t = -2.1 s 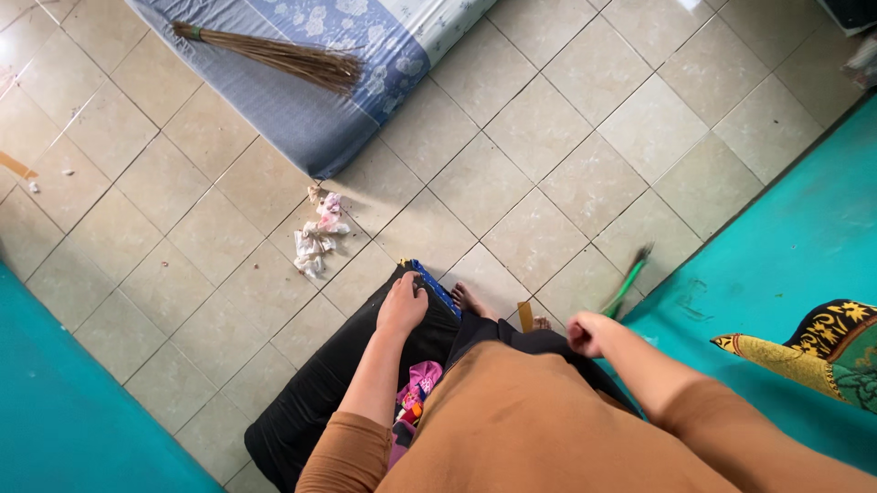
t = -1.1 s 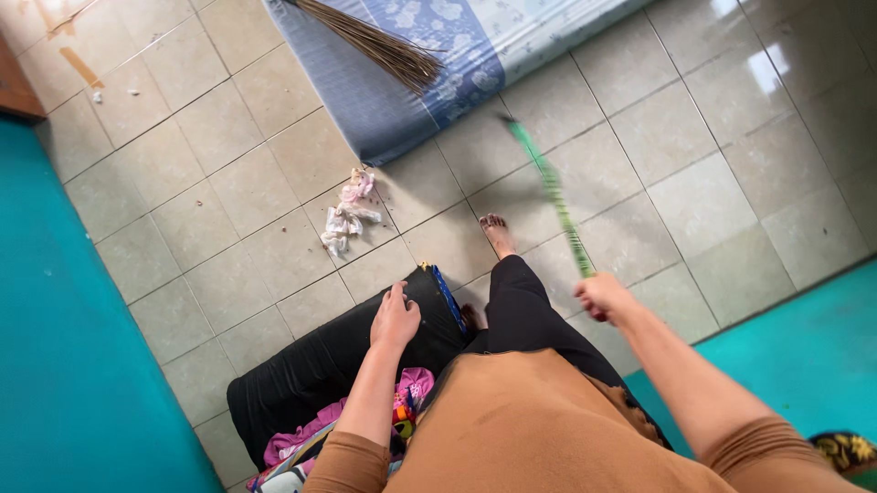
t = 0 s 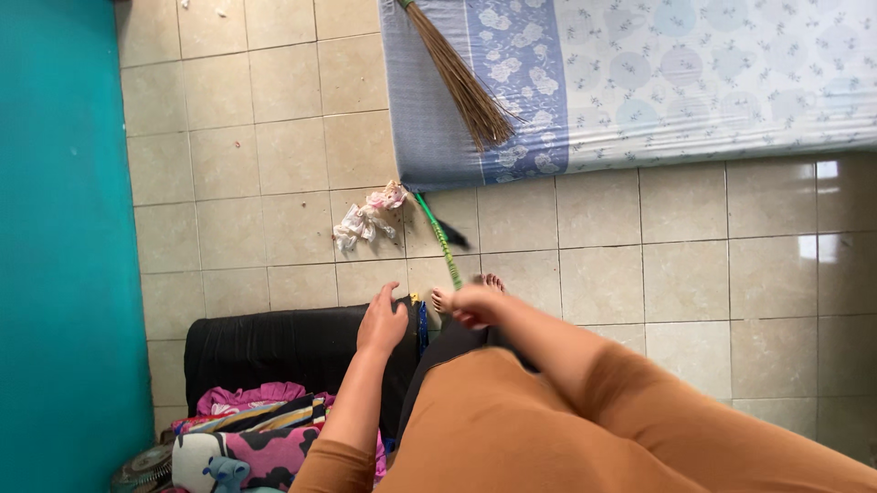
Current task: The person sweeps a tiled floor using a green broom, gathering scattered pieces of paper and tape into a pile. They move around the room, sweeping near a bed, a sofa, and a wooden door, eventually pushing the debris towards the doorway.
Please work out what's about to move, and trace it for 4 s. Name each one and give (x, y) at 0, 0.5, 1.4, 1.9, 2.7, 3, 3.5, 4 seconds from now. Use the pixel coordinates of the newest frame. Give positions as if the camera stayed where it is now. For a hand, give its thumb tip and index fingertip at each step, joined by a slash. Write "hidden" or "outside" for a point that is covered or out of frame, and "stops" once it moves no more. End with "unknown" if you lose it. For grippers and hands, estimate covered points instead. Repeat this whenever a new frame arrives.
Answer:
green broom: (441, 240) (534, 254) (326, 243) (352, 238) (278, 126) (371, 233) (347, 173) (301, 161)
large crumpled white and pink tissue wad: (363, 222) (363, 222) (303, 225) (252, 210) (199, 182) (209, 190) (209, 190) (216, 184)
crumpled pink tissue: (388, 199) (388, 199) hidden hidden (257, 167) (239, 152) (239, 152) (190, 93)
small crumpled tissue scrap: hidden hidden hidden (100, 208) (73, 201) stops
crumpled stained tissue: hidden hidden (286, 173) (195, 140) stops
left hand: (399, 306)/(394, 284) (378, 302)/(371, 286) (317, 323)/(304, 310) (332, 285)/(317, 283) (374, 292)/(359, 301) (383, 289)/(369, 297) (368, 280)/(353, 288) (354, 267)/(339, 274)
right hand: (449, 305)/(457, 312) (521, 314)/(528, 313) (374, 283)/(381, 281) (417, 211)/(420, 200) (371, 105)/(383, 104) (404, 170)/(408, 165) (364, 110)/(367, 104) (345, 110)/(351, 116)

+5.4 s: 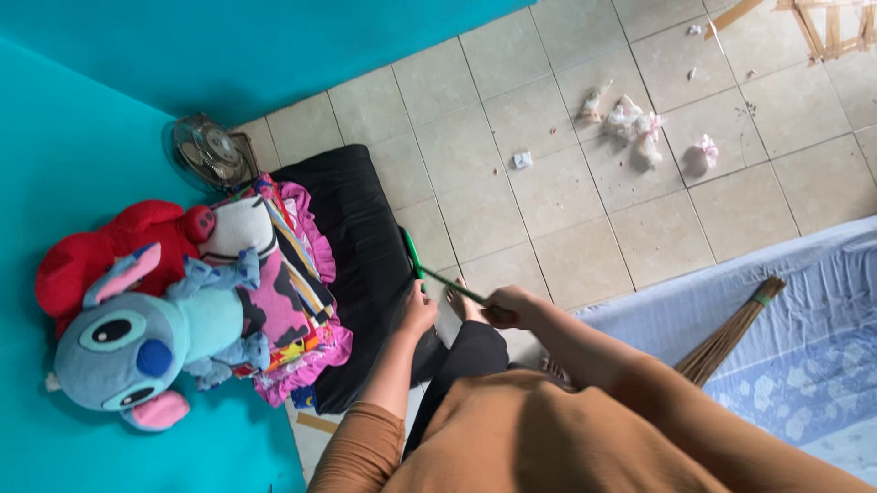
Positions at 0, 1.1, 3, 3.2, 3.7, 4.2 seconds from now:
green broom: (445, 283) (404, 205) (369, 61) (446, 42) (332, 55) (521, 6)
left hand: (431, 297)/(422, 278) (362, 239)/(355, 225) (274, 115)/(271, 105) (278, 92)/(276, 83) (314, 67)/(315, 54) (374, 12)/outside
right hand: (486, 303)/(493, 308) (444, 231)/(450, 237) (432, 68)/(424, 75) (476, 67)/(473, 73) (365, 96)/(370, 95) (568, 41)/(566, 47)

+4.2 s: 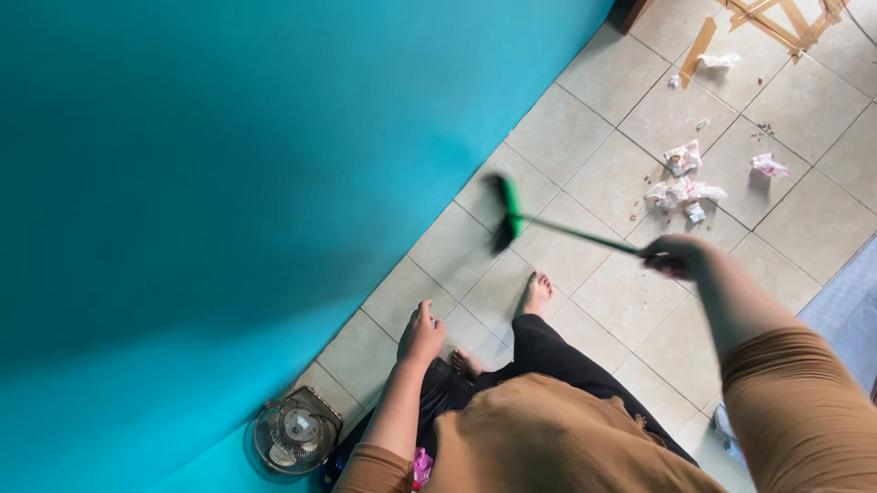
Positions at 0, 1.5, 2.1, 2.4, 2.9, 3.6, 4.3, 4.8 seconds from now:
green broom: (565, 231) (820, 158) (716, 310) (737, 132) (830, 261) (866, 111) outside outside
large crumpled white and pink tissue wad: (681, 192) (681, 192) (681, 192) (711, 173) (741, 4) stops
left hand: (439, 321)/(430, 302) (593, 182)/(596, 166) (702, 74)/(711, 70) (701, 61)/(709, 59) (748, 88)/(759, 90) (837, 108)/(842, 100) outside (853, 90)/(857, 85)
right hand: (640, 254)/(644, 264) (757, 285)/(756, 291) (684, 245)/(693, 255) (674, 101)/(683, 105) (729, 263)/(730, 268) (805, 113)/(800, 121) (818, 226)/(823, 225) (862, 180)/(861, 191)

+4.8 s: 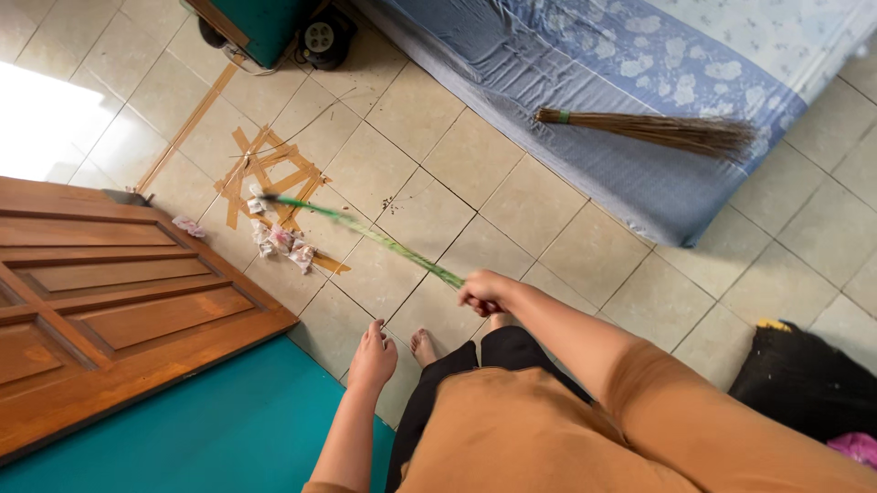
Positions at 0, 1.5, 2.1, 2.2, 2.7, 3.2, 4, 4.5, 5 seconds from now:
green broom: (384, 241) (603, 334) (507, 254) (447, 226) (528, 200) (468, 205) (441, 123) (251, 156) (359, 36)
left hand: (388, 340)/(380, 321) (366, 337)/(366, 309) (434, 280)/(428, 255) (432, 277)/(424, 252) (409, 271)/(400, 253) (337, 241)/(330, 227) (255, 225)/(247, 212) (248, 228)/(241, 217) (238, 173)/(229, 164)
right hand: (458, 298)/(468, 300) (569, 394)/(579, 394) (450, 321)/(459, 319) (444, 305)/(454, 301) (551, 294)/(554, 298) (440, 255)/(442, 252) (440, 184)/(442, 179) (308, 196)/(314, 188) (357, 85)/(365, 71)

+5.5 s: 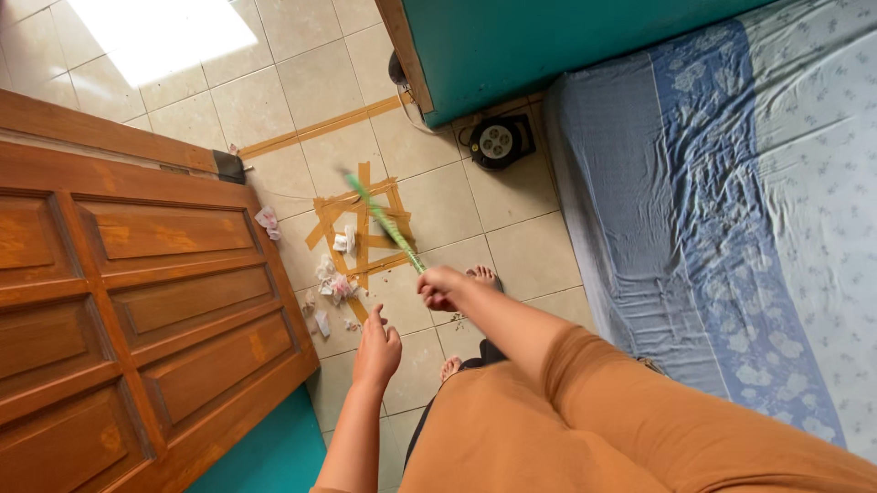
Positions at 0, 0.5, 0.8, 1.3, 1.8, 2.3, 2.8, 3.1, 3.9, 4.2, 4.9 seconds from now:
green broom: (391, 230) (560, 231) (467, 231) (440, 193) (448, 135) (453, 165) (524, 108) (476, 149) (480, 141) (347, 189) (409, 167)
black extension cord reel: (499, 141) (499, 141) (499, 141) (499, 141) (499, 141) (516, 163) stops
left hand: (389, 335)/(377, 311) (402, 287)/(391, 265) (398, 279)/(388, 256) (383, 228)/(379, 206) (367, 179)/(366, 154) (371, 168)/(371, 142) (381, 165)/(375, 142) (371, 185)/(361, 164) (381, 186)/(369, 167) (353, 212)/(339, 195) (360, 210)/(347, 192)
right hand: (417, 294)/(428, 294) (517, 276)/(528, 272) (442, 283)/(447, 284) (443, 239)/(462, 237) (467, 139)/(478, 146) (445, 186)/(452, 192) (480, 134)/(487, 130) (440, 218)/(440, 220) (449, 198)/(450, 197) (388, 231)/(397, 225) (432, 230)/(440, 226)

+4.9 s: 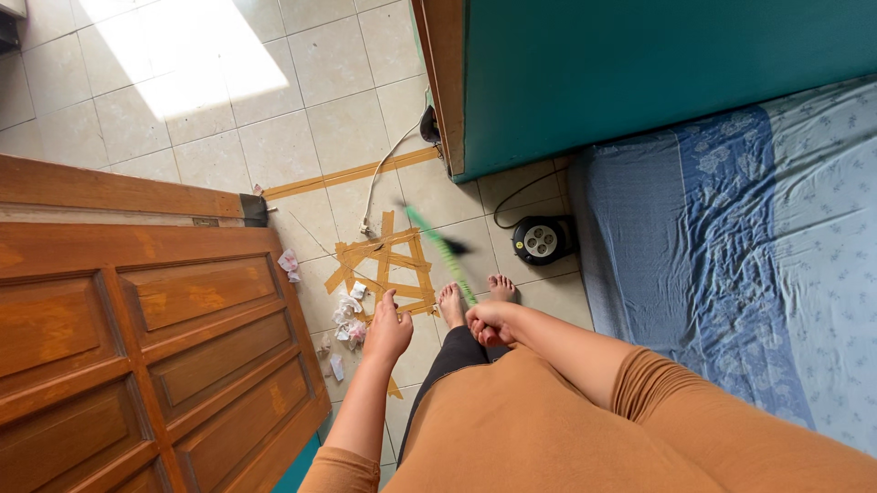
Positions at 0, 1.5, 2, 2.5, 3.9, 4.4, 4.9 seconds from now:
green broom: (449, 260) (399, 266) (485, 239) (389, 218) (298, 171) (267, 141) (273, 165)
white power cord with plug: (385, 160) (385, 160) (385, 160) (385, 160) (385, 160) (385, 160) (419, 144)
left hand: (405, 313)/(392, 291) (379, 290)/(376, 267) (377, 295)/(364, 275) (390, 301)/(373, 286) (324, 195)/(327, 187) (275, 130)/(277, 142) (287, 135)/(294, 142)
right hand: (469, 324)/(478, 322) (428, 321)/(440, 320) (507, 304)/(508, 308) (467, 244)/(475, 245) (329, 196)/(334, 214) (324, 150)/(333, 163) (413, 147)/(408, 144)

